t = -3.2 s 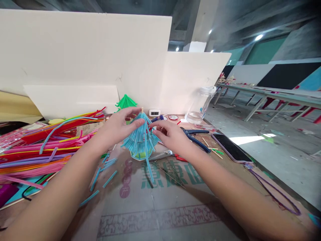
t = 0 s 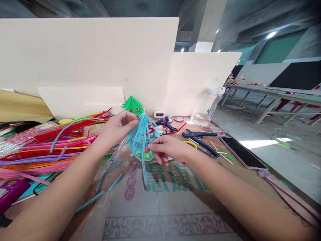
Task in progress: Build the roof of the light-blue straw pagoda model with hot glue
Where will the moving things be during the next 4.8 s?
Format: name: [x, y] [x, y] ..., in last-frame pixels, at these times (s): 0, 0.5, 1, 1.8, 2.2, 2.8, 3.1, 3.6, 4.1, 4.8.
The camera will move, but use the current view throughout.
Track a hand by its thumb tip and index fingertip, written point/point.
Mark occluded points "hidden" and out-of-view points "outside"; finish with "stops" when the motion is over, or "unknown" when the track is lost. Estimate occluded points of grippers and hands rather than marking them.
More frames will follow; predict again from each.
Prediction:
scissors with red and yellow handles: [187, 145] [187, 145] [187, 145] [187, 145] [187, 145] [187, 145] [187, 145] [187, 145] [187, 145] [182, 153]
light-blue straw piece: [144, 167] [147, 174] [148, 175] [141, 174] [144, 173] [148, 169] [147, 169] [141, 169] [142, 164] [141, 163]
left hand: [140, 121]/[137, 120] [142, 125]/[141, 114] [142, 127]/[142, 116] [144, 129]/[146, 116] [147, 131]/[148, 117] [142, 125]/[142, 115] [143, 125]/[142, 115] [140, 123]/[140, 113] [138, 122]/[137, 111] [136, 121]/[137, 114]
right hand: [147, 147]/[146, 155] [141, 143]/[143, 153] [141, 144]/[141, 152] [150, 135]/[151, 138] [147, 138]/[151, 138] [142, 145]/[145, 150] [141, 144]/[144, 147] [147, 143]/[148, 151] [176, 144]/[175, 145] [191, 157]/[181, 151]

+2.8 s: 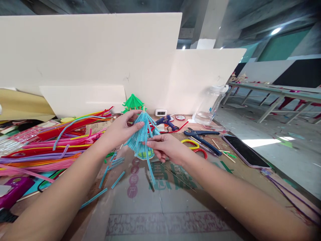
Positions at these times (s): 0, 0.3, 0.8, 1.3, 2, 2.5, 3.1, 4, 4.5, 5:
scissors with red and yellow handles: [188, 149] [188, 149] [188, 149] [188, 149] [184, 151] [185, 143] [176, 146] [175, 145] [178, 152] [168, 154]
light-blue straw piece: [150, 167] [149, 167] [144, 167] [144, 162] [144, 162] [143, 161] [145, 166] [142, 166] [123, 189] [123, 189]
left hand: [145, 123]/[144, 113] [145, 123]/[144, 113] [143, 121]/[142, 111] [140, 120]/[139, 110] [138, 119]/[139, 112] [138, 120]/[139, 112] [143, 123]/[147, 113] [143, 122]/[146, 112] [139, 119]/[141, 111] [139, 119]/[140, 111]
right hand: [145, 143]/[147, 149] [144, 142]/[147, 145] [149, 142]/[150, 149] [179, 143]/[177, 143] [194, 156]/[183, 149] [183, 152]/[176, 143] [177, 155]/[174, 150] [177, 155]/[175, 151] [177, 162]/[173, 156] [168, 151]/[168, 149]

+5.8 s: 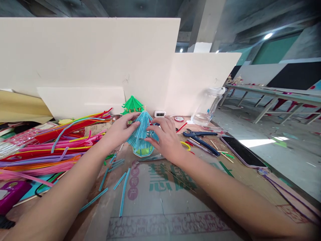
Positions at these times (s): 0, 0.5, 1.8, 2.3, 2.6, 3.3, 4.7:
left hand: [141, 122]/[143, 114] [141, 122]/[143, 113] [141, 130]/[139, 113] [136, 119]/[135, 113] [144, 126]/[139, 125] [129, 117]/[130, 118] [134, 122]/[132, 116]
right hand: [147, 138]/[147, 130] [145, 140]/[146, 130] [162, 127]/[159, 119] [164, 134]/[163, 129] [163, 136]/[163, 134] stops

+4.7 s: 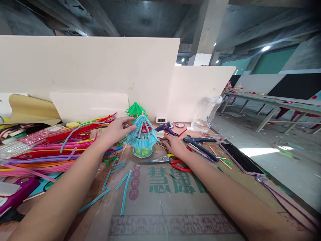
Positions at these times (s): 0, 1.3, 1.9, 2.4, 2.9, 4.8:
left hand: [137, 126]/[136, 121] [141, 127]/[140, 126] [144, 129]/[137, 134] [142, 127]/[137, 132] [142, 126]/[138, 130] [144, 133]/[141, 123]
right hand: [163, 141]/[163, 140] [164, 141]/[163, 140] [164, 142]/[162, 140] [169, 144]/[169, 145] [170, 145]/[170, 146] [169, 168]/[163, 167]

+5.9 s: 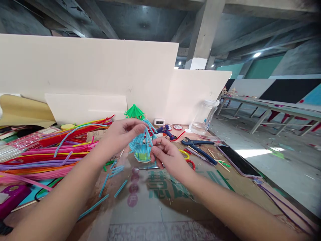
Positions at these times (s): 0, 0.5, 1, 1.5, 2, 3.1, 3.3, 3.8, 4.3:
light-blue straw piece: [149, 139] [143, 141] [148, 146] [150, 147] [154, 137] [149, 143] [154, 144] [161, 115] [162, 118]
left hand: [145, 125]/[145, 130] [139, 121]/[135, 128] [148, 130]/[144, 137] [151, 131]/[147, 138] [129, 117]/[131, 123] [143, 128]/[142, 126] [153, 136]/[151, 137] [145, 115]/[143, 116] [147, 118]/[149, 114]
right hand: [151, 146]/[152, 146] [148, 160]/[148, 163] [151, 150]/[152, 153] [149, 152]/[150, 154] [154, 146]/[156, 150] [150, 152]/[154, 155] [150, 152]/[154, 155] [160, 124]/[158, 123] [154, 125]/[156, 128]

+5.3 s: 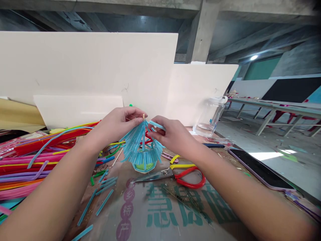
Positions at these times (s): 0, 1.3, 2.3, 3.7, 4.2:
light-blue straw piece: [156, 125] [151, 133] [150, 137] [182, 112] [170, 109]
right hand: [150, 133]/[148, 130] [150, 135]/[149, 127] [159, 126]/[154, 127] [157, 116]/[158, 124] [156, 118]/[156, 122]

